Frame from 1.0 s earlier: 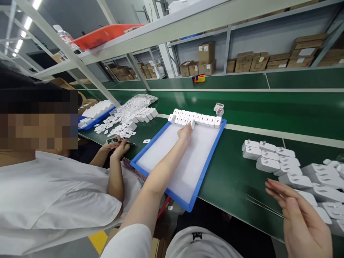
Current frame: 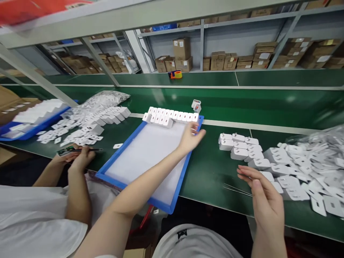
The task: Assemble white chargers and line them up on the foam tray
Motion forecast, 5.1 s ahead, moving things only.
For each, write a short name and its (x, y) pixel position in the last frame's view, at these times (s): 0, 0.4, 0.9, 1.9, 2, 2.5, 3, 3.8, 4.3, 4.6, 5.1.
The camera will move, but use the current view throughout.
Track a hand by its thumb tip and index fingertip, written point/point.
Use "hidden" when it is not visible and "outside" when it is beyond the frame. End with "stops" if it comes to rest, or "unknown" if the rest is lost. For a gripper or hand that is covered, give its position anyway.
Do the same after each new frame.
white charger body: (226, 145) (226, 145) (226, 152) (220, 175) (219, 174) (219, 176) (219, 177) (224, 173) (226, 177) stops
left hand: (201, 132)/(196, 126) (225, 151)/(229, 149) (224, 154)/(225, 147) (225, 179)/(226, 171) (225, 178)/(226, 172) (226, 175)/(228, 173) (225, 171)/(228, 176) (225, 182)/(229, 165) (225, 189)/(231, 169) (226, 192)/(232, 170) (228, 197)/(232, 173)
right hand: (254, 182)/(244, 176) (262, 185)/(251, 178) (244, 185)/(243, 172) (222, 181)/(220, 167) (222, 181)/(220, 167) (221, 182)/(218, 169) (221, 183)/(222, 169) (228, 181)/(230, 167) (233, 187)/(225, 176) (234, 190)/(225, 182) (229, 189)/(226, 184)

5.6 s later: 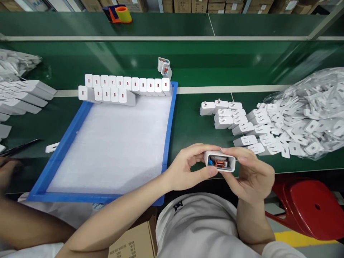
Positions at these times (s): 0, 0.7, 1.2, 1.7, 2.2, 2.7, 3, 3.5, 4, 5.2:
white charger body: (220, 161) (209, 156) (213, 151) (211, 152) (213, 156) (211, 157) (210, 155) (213, 158) (209, 154) (208, 155)
white slotted end cap: hidden hidden hidden (285, 145) (214, 155) (210, 160) (210, 159) (213, 160) (209, 156) (213, 161)
left hand: (218, 169)/(223, 152) (214, 154)/(216, 150) (214, 146)/(216, 147) (206, 142)/(217, 147) (207, 146)/(218, 149) (207, 145)/(218, 150) (208, 145)/(217, 150) (212, 152)/(220, 152) (206, 151)/(215, 149) (211, 154)/(210, 151)
right hand: (222, 167)/(235, 159) (212, 162)/(218, 155) (291, 144)/(287, 140) (283, 144)/(283, 141) (223, 163)/(217, 159) (221, 166)/(214, 164) (223, 165)/(214, 163) (223, 165)/(223, 153) (217, 157)/(215, 145) (213, 159)/(220, 148)

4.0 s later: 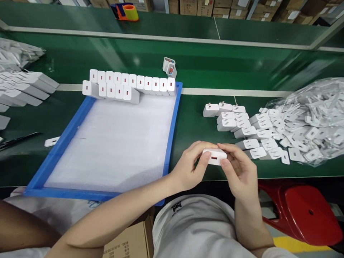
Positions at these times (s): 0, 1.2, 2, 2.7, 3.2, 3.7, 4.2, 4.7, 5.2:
white charger body: (214, 156) (214, 157) (203, 153) (210, 149) (132, 101) (138, 96) (141, 97) (137, 96) (137, 96)
white charger body: (211, 110) (211, 110) (211, 110) (211, 110) (211, 110) (211, 110) (211, 110) (211, 110) (214, 124)
white slotted end cap: (214, 158) (219, 163) (206, 152) (211, 150) (131, 97) (136, 93) (140, 95) (134, 94) (134, 94)
left hand: (211, 153)/(219, 151) (215, 156)/(214, 153) (207, 139)/(199, 154) (211, 164)/(211, 144) (133, 98)/(136, 104) (134, 95)/(134, 98) (134, 97)/(136, 100) (177, 105)/(176, 102) (217, 122)/(212, 118)
right hand: (221, 159)/(219, 147) (217, 161)/(224, 150) (211, 156)/(212, 146) (218, 147)/(222, 133) (246, 151)/(243, 135) unknown

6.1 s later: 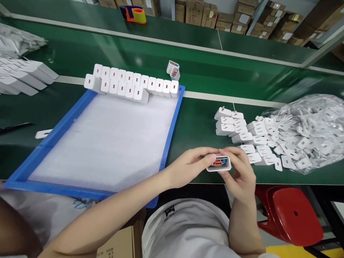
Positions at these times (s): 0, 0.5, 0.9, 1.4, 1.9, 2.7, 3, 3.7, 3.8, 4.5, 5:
white charger body: (219, 163) (221, 157) (218, 160) (216, 167) (215, 169) (218, 167) (216, 167) (209, 166) (208, 166) (210, 162) (216, 166)
left hand: (221, 157)/(227, 157) (220, 164)/(220, 145) (219, 165)/(220, 147) (223, 170)/(225, 154) (221, 173)/(225, 155) (216, 161)/(222, 152) (216, 161)/(223, 157) (220, 166)/(221, 167) (219, 168)/(221, 167) (224, 161)/(219, 163) (219, 152)/(222, 161)
right hand: (219, 168)/(222, 152) (217, 167)/(225, 150) (219, 169)/(224, 151) (219, 169)/(221, 154) (217, 169)/(221, 157) (218, 170)/(216, 165) (216, 171)/(216, 166) (210, 173)/(224, 159) (210, 173)/(221, 160) (281, 160)/(284, 158) (274, 166)/(277, 164)

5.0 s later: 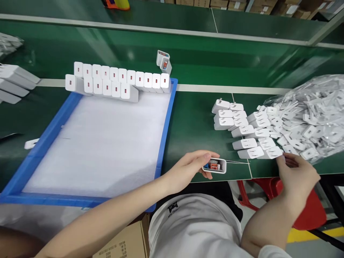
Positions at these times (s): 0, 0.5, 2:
white slotted end cap: hidden (227, 169) (211, 166)
left hand: (216, 153)/(221, 160) (212, 151)/(220, 161) (210, 159)/(217, 156)
right hand: (278, 159)/(281, 156) (229, 174)/(226, 177) (220, 163)/(216, 159)

